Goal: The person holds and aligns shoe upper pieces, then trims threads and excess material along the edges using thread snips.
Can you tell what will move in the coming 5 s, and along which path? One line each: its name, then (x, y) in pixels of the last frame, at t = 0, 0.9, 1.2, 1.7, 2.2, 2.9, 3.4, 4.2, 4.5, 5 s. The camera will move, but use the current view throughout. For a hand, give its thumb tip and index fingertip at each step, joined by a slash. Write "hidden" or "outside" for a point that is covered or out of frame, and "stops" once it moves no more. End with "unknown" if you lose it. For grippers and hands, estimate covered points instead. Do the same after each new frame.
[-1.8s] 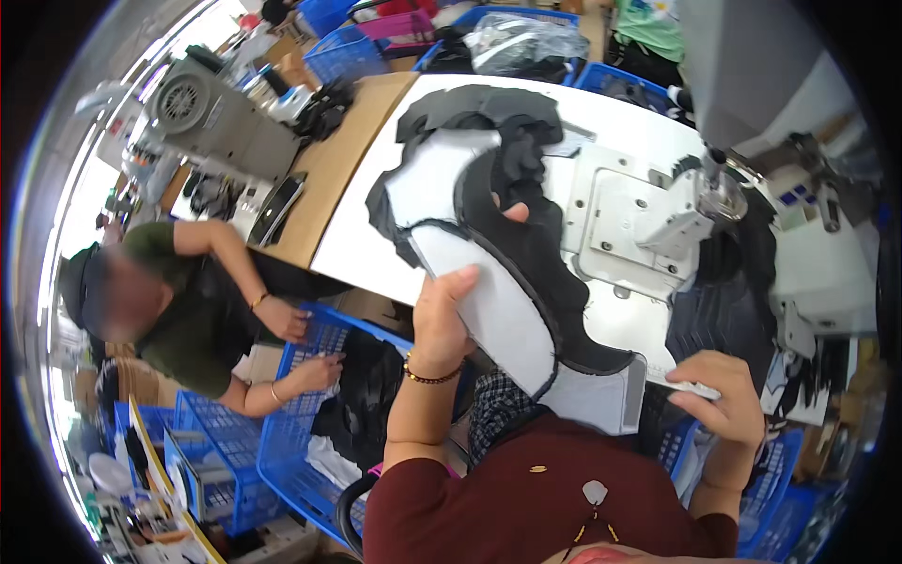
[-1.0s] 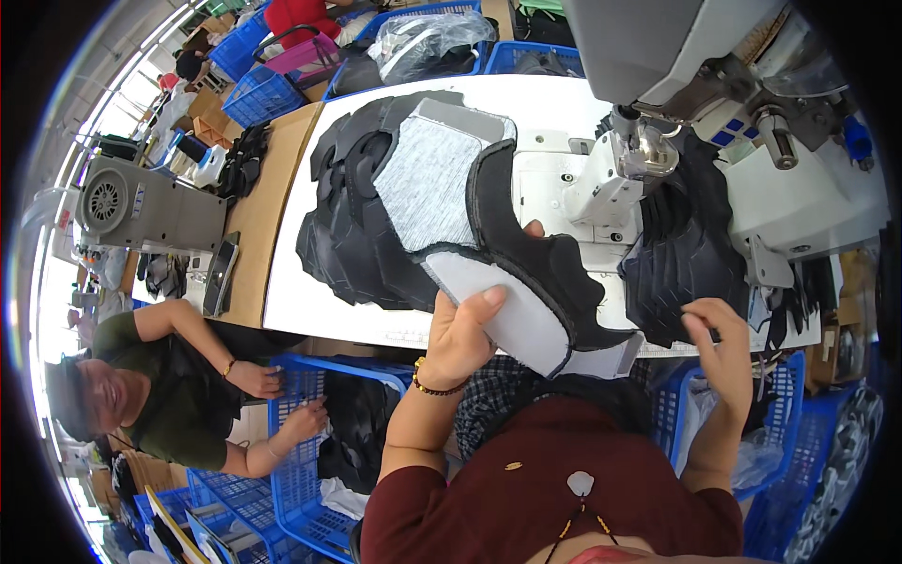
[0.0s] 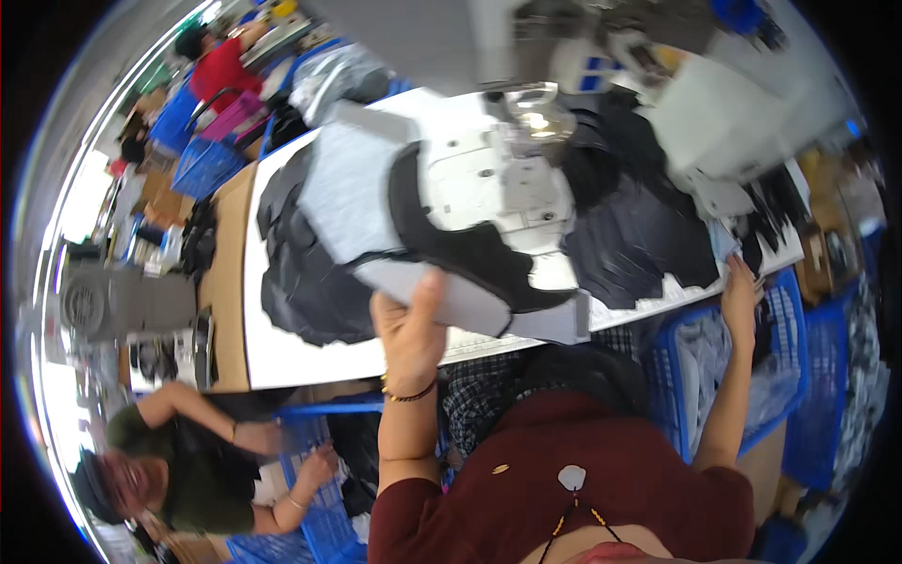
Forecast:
black shoe upper with grey lining: (420, 233) (336, 238) (327, 235) (377, 153) (422, 207) (364, 282) (429, 211) (482, 229) (496, 223) (518, 228)
thread snips with blue handle: hidden hidden (726, 261) (653, 283) (529, 239) (468, 252) (507, 198) (553, 192) (563, 173) (602, 161)
left hand: (422, 277)/(423, 268) (325, 269)/(333, 264) (332, 266)/(334, 257) (367, 273)/(341, 235) (395, 301)/(400, 271) (384, 307)/(389, 290) (454, 248)/(409, 218) (459, 160)/(468, 163) (465, 134)/(477, 143) (498, 165)/(464, 167)
right hand: (734, 275)/(731, 255) (722, 232)/(724, 219) (714, 252)/(718, 255) (598, 291)/(595, 267) (478, 257)/(488, 288) (425, 253)/(438, 274) (468, 193)/(483, 213) (508, 183)/(505, 198) (517, 162)/(521, 188) (588, 173)/(597, 161)

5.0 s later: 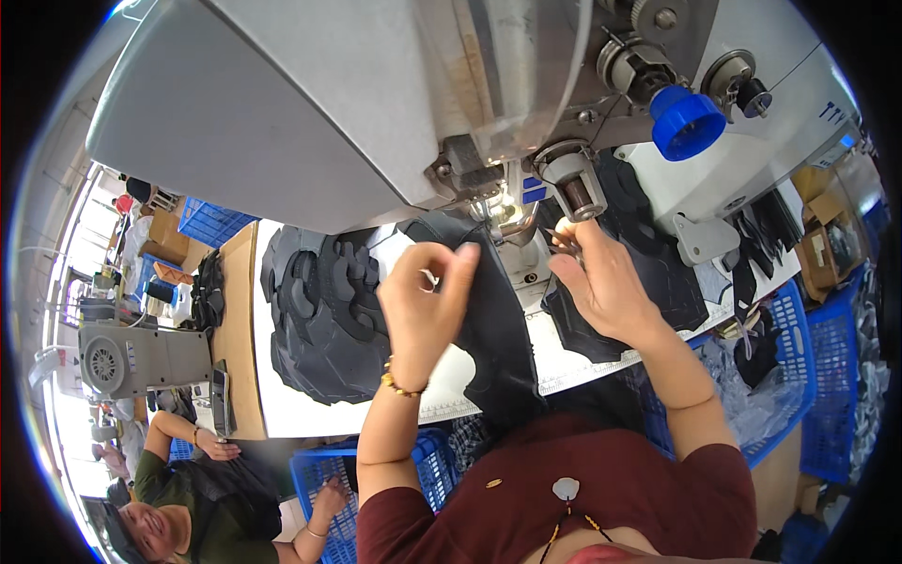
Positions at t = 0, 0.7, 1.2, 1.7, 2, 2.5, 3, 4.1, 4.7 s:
black shoe upper with grey lining: (490, 310) (504, 328) (506, 327) (508, 329) (507, 329) (507, 327) (511, 329) (497, 319) (496, 320)
thread snips with blue handle: (567, 244) (501, 226) (496, 226) stops
left hand: (468, 251)/(437, 253) (489, 246)/(479, 256) (490, 248)/(483, 257) (486, 246)/(481, 257) (490, 248)/(483, 256) (492, 247)/(485, 255) (492, 246)/(486, 257) (475, 240)/(466, 257) (478, 241)/(472, 261)
right hand: (549, 263)/(563, 240) (527, 235)/(539, 236) (517, 234)/(533, 232) (524, 245)/(525, 238) (525, 240)/(533, 235) (518, 240)/(529, 231) (525, 244)/(534, 238) (527, 249)/(529, 237) (534, 242)/(533, 234)

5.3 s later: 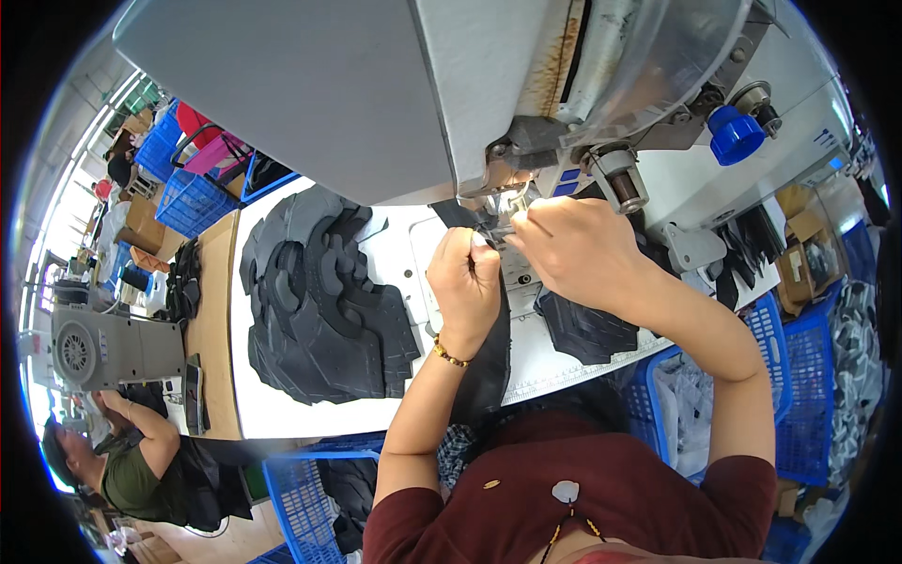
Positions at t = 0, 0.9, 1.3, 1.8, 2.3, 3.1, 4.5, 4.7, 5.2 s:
black shoe upper with grey lining: (498, 313) (498, 307) (498, 303) (504, 299) (502, 294) (499, 294) (497, 274) (494, 271) (489, 265)
thread snips with blue handle: (505, 231) (516, 233) (527, 234) (500, 235) (498, 231) (493, 234) (490, 235) (495, 238) (500, 238)
right hand: (538, 248)/(537, 238) (539, 250)/(546, 232) (538, 247)/(556, 231) (526, 242)/(529, 236) (538, 245)/(537, 236) (526, 238)/(530, 235) (518, 243)/(512, 228) (529, 250)/(530, 244) (532, 240)/(523, 225)

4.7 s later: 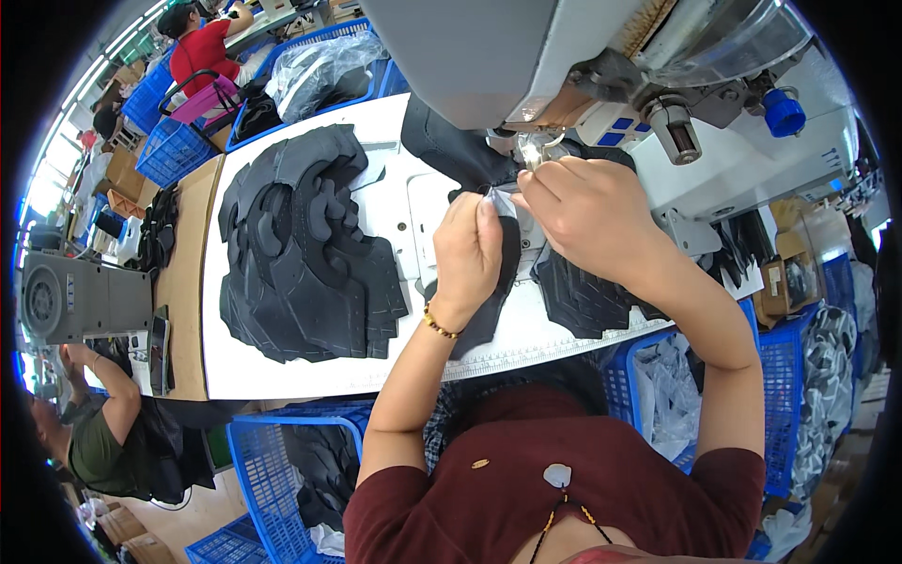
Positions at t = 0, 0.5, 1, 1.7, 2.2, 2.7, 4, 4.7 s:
black shoe upper with grey lining: (505, 226) (501, 218) (486, 183) (484, 184) (482, 189) (486, 199) (480, 212) (481, 219)
thread snips with blue handle: (513, 189) (519, 189) (547, 191) (509, 191) (507, 194) (514, 195) (505, 200) (495, 203)
left hand: (485, 200)/(488, 220) (485, 201)/(491, 223) (503, 200)/(490, 213) (494, 207)/(490, 219) (488, 208)/(486, 224) (477, 217)/(484, 227) (461, 224)/(477, 234) (457, 231)/(477, 236)
right hand: (546, 206)/(549, 199) (552, 196)/(546, 178) (571, 212)/(572, 182) (547, 210)/(542, 198) (541, 209)/(539, 195) (549, 208)/(546, 193) (543, 212)/(542, 206) (533, 221)/(533, 215)

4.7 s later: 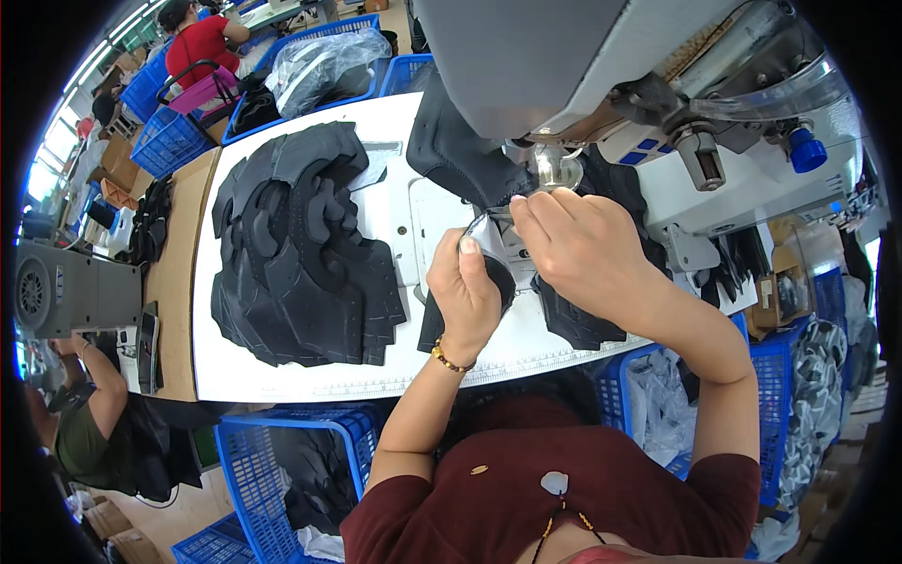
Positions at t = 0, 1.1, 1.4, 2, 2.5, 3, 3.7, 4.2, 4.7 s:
black shoe upper with grey lining: (488, 228) (485, 237) (486, 238) (489, 242) (489, 243) (495, 244) (498, 243) (486, 238) (494, 243)
thread snips with blue handle: (503, 213) (507, 220) (498, 221) (511, 220) (498, 224) (508, 225) (513, 226) (496, 232) (509, 231)
left hand: (463, 240)/(482, 246) (448, 252)/(468, 261) (451, 252)/(471, 261) (441, 259)/(465, 264) (445, 262)/(465, 263) (443, 267)/(462, 261) (433, 273)/(451, 256) (446, 279)/(463, 274) (427, 280)/(443, 261)
right hand: (542, 233)/(542, 227) (549, 240)/(551, 236) (539, 241)/(539, 236) (550, 239)/(550, 233) (534, 241)/(535, 236) (546, 235)/(545, 226) (556, 241)/(555, 232) (537, 245)/(540, 241) (554, 246)/(558, 242)

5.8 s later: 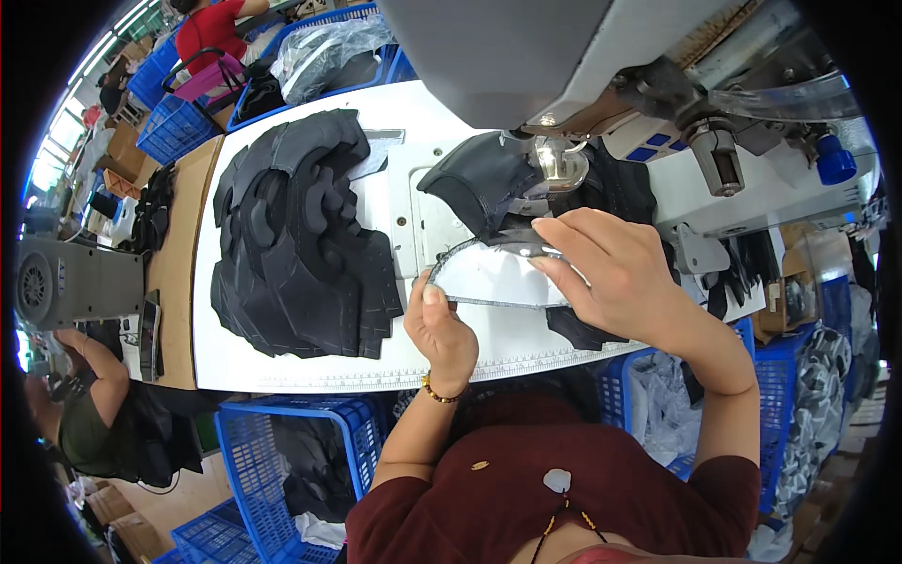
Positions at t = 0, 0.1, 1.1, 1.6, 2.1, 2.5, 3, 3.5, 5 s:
black shoe upper with grey lining: (490, 240) (484, 236) (493, 274) (494, 275) (481, 242) (481, 247) (476, 247) (478, 247) (558, 247)
thread snips with blue handle: (533, 247) (528, 250) (579, 232) (557, 343) (576, 277) (512, 249) (508, 251) (511, 256) (637, 282)
left hand: (425, 285)/(438, 260) (423, 284)/(438, 260) (490, 279)/(453, 213) (489, 263)/(477, 215) (490, 254)/(475, 225) (479, 261)/(488, 229) (488, 270)/(479, 222) (482, 276)/(479, 229) (508, 297)/(504, 304)
right hand: (550, 268)/(551, 237) (547, 272)/(548, 235) (535, 249)/(537, 217) (558, 303)/(546, 282) (558, 301)/(559, 238) (545, 259)/(540, 228) (547, 259)/(561, 254) (550, 262)/(554, 249) (622, 274)/(607, 245)

